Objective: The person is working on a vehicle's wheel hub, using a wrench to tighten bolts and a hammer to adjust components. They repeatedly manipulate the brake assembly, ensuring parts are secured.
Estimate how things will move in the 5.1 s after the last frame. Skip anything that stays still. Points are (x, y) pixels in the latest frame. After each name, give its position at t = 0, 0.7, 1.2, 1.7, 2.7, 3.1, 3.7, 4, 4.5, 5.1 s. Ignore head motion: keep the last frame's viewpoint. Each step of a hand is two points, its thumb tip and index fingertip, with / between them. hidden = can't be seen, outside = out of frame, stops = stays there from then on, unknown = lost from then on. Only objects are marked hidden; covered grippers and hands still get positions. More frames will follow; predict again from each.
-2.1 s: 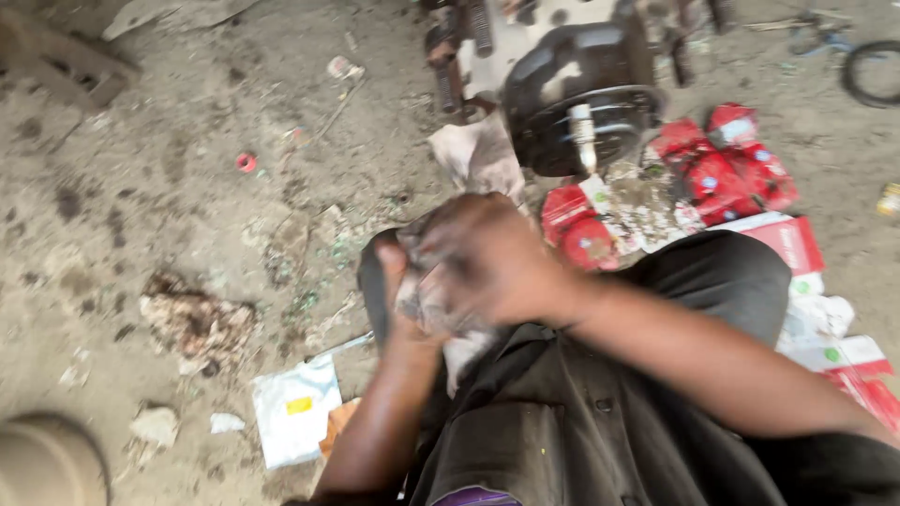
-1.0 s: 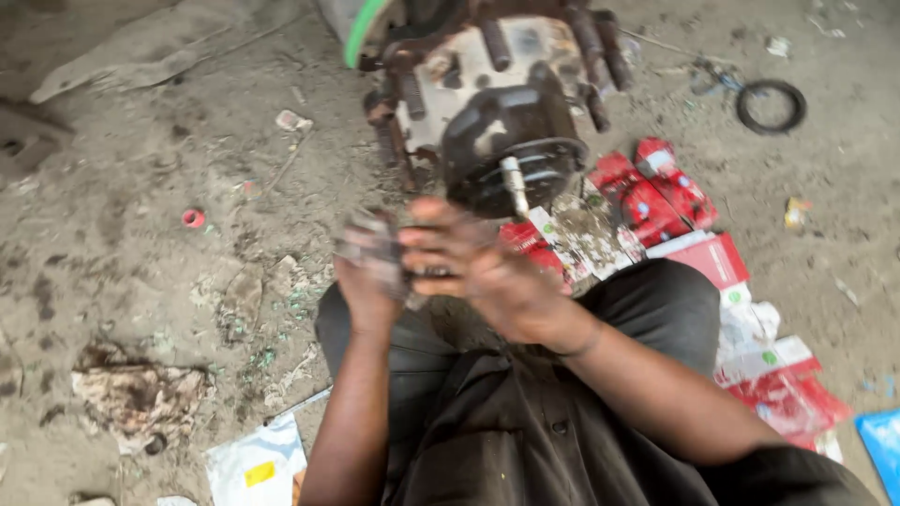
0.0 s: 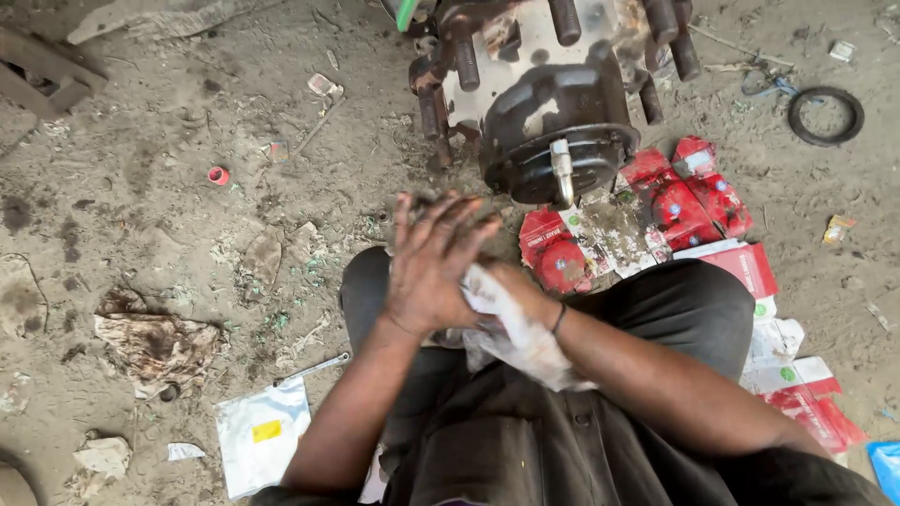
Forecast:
stained grey-white cloth rag: (503, 326) (432, 306) (446, 351) (433, 364) stops
L-shaped steel socket wrench: (565, 186) (565, 186) (565, 186) (553, 177) (577, 188) (593, 198) (495, 221) (502, 217) (615, 163) (616, 178)
left hand: (505, 307)/(489, 217) (508, 362)/(492, 348) (458, 334)/(438, 296) (464, 301)/(445, 235) (459, 184)/(457, 181) (457, 201)/(457, 194) (409, 177)/(434, 185) (520, 235)/(514, 201) (628, 201)/(601, 192) (631, 220)/(610, 199)
right hand: (469, 306)/(467, 294) (466, 313)/(452, 279) (448, 358)/(452, 353) (536, 185)/(559, 185) (553, 186)/(565, 186) (541, 177)/(579, 179) (586, 148)/(565, 173) (591, 148)/(563, 175) (679, 153)/(759, 78) (536, 290)/(539, 261)

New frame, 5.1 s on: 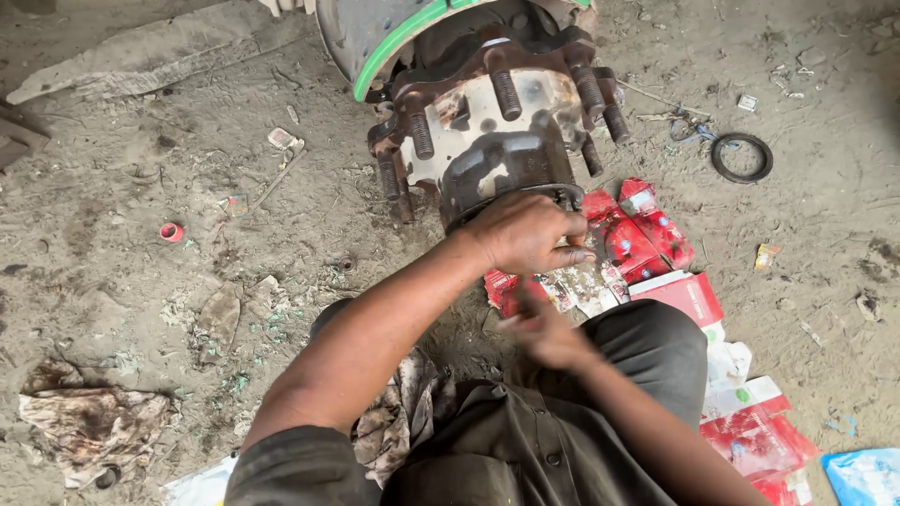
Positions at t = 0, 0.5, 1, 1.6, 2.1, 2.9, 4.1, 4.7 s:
L-shaped steel socket wrench: (574, 236) (490, 260) (566, 251) (511, 263) (511, 291) (534, 285) (553, 274) (543, 272)
studded wheel hub with black cap: (495, 136) (495, 136) (502, 133) (520, 145) (543, 146) (538, 144) (533, 147) (521, 135)
left hand: (594, 266)/(574, 246) (477, 185)/(508, 160) (529, 252)/(539, 239) (532, 270)/(551, 246) (549, 253)/(565, 252) (542, 262)/(567, 253) (552, 271)/(567, 251) (546, 240)/(554, 238)
right hand: (510, 330)/(513, 301) (451, 241)/(412, 276) (638, 236)/(619, 212) (494, 325)/(461, 294) (475, 366)/(465, 328) (497, 325)/(500, 296) (572, 311)/(515, 306) (546, 296)/(582, 254)

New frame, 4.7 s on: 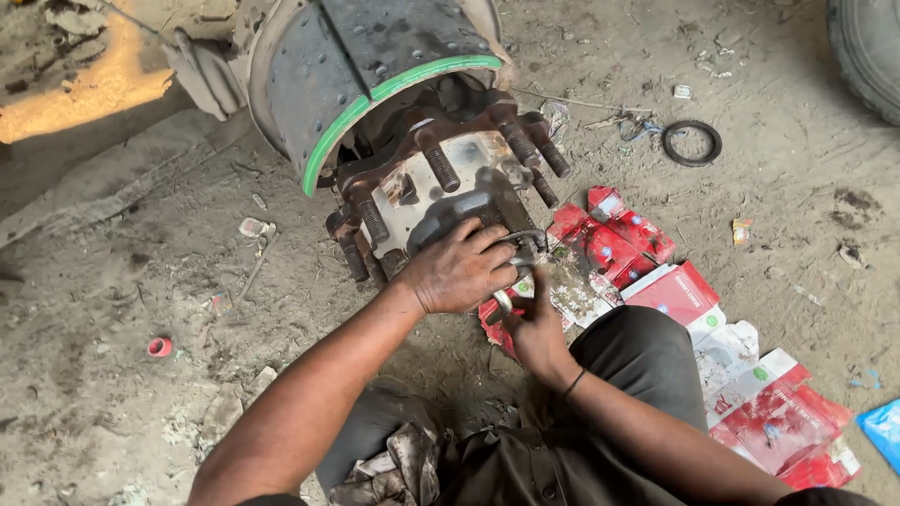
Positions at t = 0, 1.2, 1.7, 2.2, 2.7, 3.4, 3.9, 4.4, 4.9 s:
L-shaped steel socket wrench: (506, 305) (467, 330) (478, 294) (440, 332) (559, 266) (541, 279) (540, 282) (532, 296) (534, 309)
left hand: (496, 278)/(504, 274) (492, 280)/(505, 279) (503, 295)/(514, 277) (498, 290)/(501, 270) (492, 288)/(510, 277) (484, 297)/(508, 306) (478, 277)/(497, 291) (497, 280)/(508, 305) (503, 293)/(514, 307)
right hand: (515, 327)/(539, 279) (431, 378)/(421, 357) (497, 314)/(454, 337) (433, 367)/(422, 311) (594, 207)/(594, 217) (587, 223)/(584, 231) (574, 264)/(587, 253) (553, 278)/(557, 275) (544, 294)/(565, 300)

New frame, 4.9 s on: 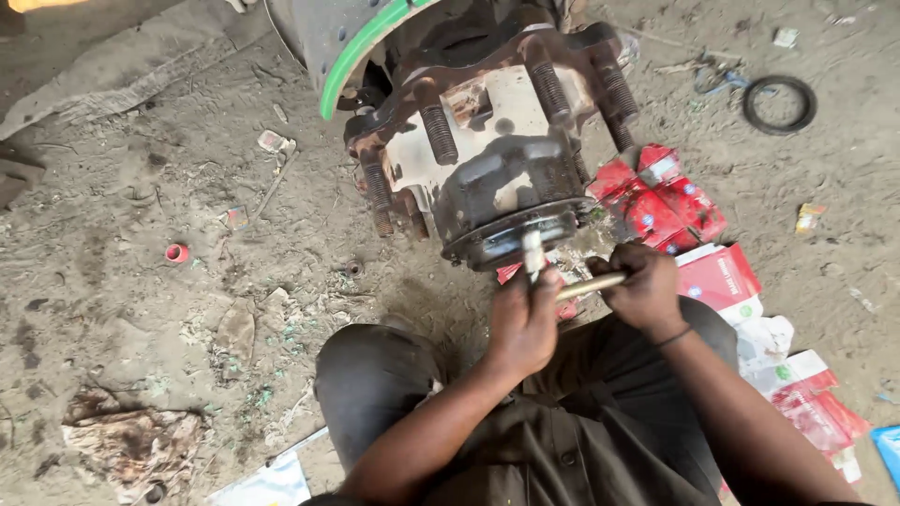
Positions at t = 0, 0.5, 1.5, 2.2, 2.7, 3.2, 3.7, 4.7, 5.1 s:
L-shaped steel socket wrench: (579, 288) (548, 287) (531, 297) (552, 284) (549, 285) (499, 300) (522, 306) (463, 286) (480, 284)
studded wheel hub with black cap: (492, 143) (482, 158) (482, 158) (482, 158) (479, 145) (491, 162) (541, 258) stops
left hand: (551, 274)/(559, 286) (476, 263)/(508, 277) (495, 279)/(503, 286) (477, 269)/(505, 281) (504, 274)/(511, 275) (525, 291)/(495, 276) (470, 282)/(486, 287) (458, 286)/(484, 283) (481, 282)/(482, 283)
right hand: (591, 267)/(613, 278) (631, 284)/(611, 273) (546, 304)/(547, 291) (615, 277)/(599, 258) (603, 275)/(615, 266) (519, 297)/(522, 290) (571, 305)/(572, 296) (473, 368)/(449, 355) (505, 317)/(496, 298)

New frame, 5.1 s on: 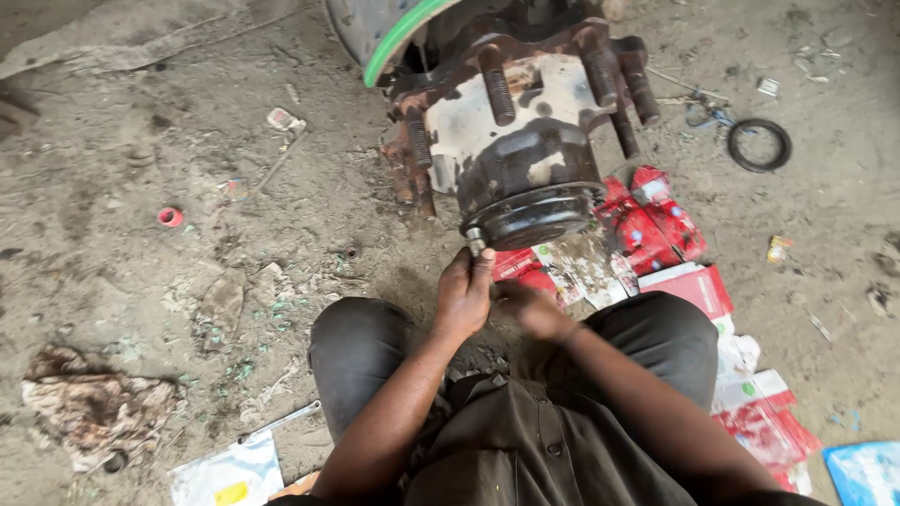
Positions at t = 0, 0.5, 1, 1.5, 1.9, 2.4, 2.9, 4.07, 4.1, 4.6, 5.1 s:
stained grey-white cloth rag: hidden hidden hidden hidden hidden hidden hidden (388, 459) (388, 459) (441, 358) (646, 145)
L-shaped steel socket wrench: (485, 270) (502, 300) (597, 280) (530, 268) (538, 271) (540, 271) (521, 287) (404, 254) stops
left hand: (491, 254)/(490, 260) (465, 308)/(452, 304) (542, 261)/(545, 273) (550, 283)/(522, 289) (477, 276)/(470, 268) (558, 280)/(536, 279) (511, 314)/(493, 303) (418, 350)/(405, 340) (417, 386)/(401, 366) (456, 369)/(444, 339) (462, 299)/(449, 282)
right hand: (504, 312)/(497, 294) (515, 270)/(487, 297) (689, 237)/(647, 248) (483, 317)/(474, 307) (596, 244)/(569, 280) (577, 269)/(567, 265) (522, 275)/(472, 278) (507, 305)/(502, 298) (508, 308)/(503, 300) (471, 326)/(452, 362) (619, 186)/(643, 162)

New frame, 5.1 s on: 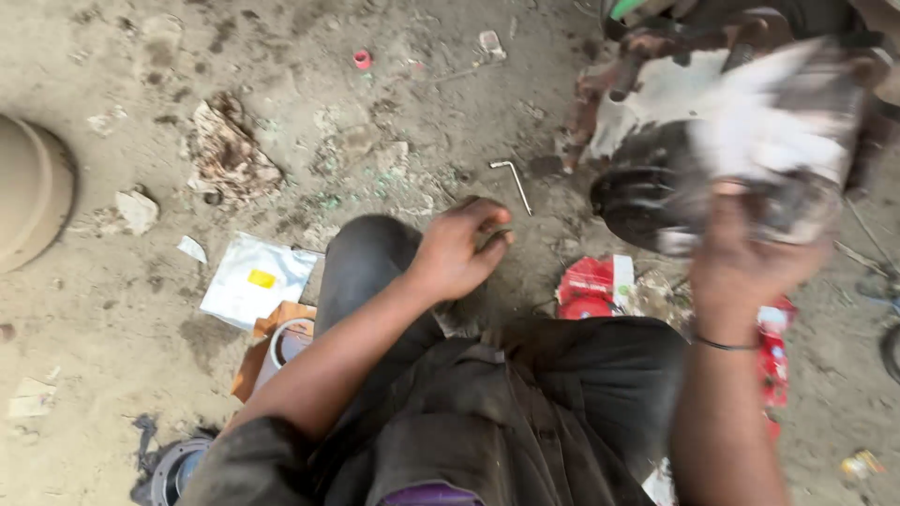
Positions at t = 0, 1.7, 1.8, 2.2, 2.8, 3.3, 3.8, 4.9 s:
stained grey-white cloth rag: (771, 141) hidden hidden (704, 96) (611, 290) (528, 330) (531, 381) (420, 332)
L-shaped steel socket wrench: (516, 180) (521, 251) (526, 255) (532, 259) (544, 268) (561, 280) (561, 355) (688, 283)
left hand: (505, 237)/(501, 217) (498, 235)/(495, 231) (508, 243)/(502, 237) (535, 235)/(530, 239) (609, 297)/(621, 306) (563, 291)/(552, 302) (556, 377)/(541, 370) (507, 313)/(519, 278)

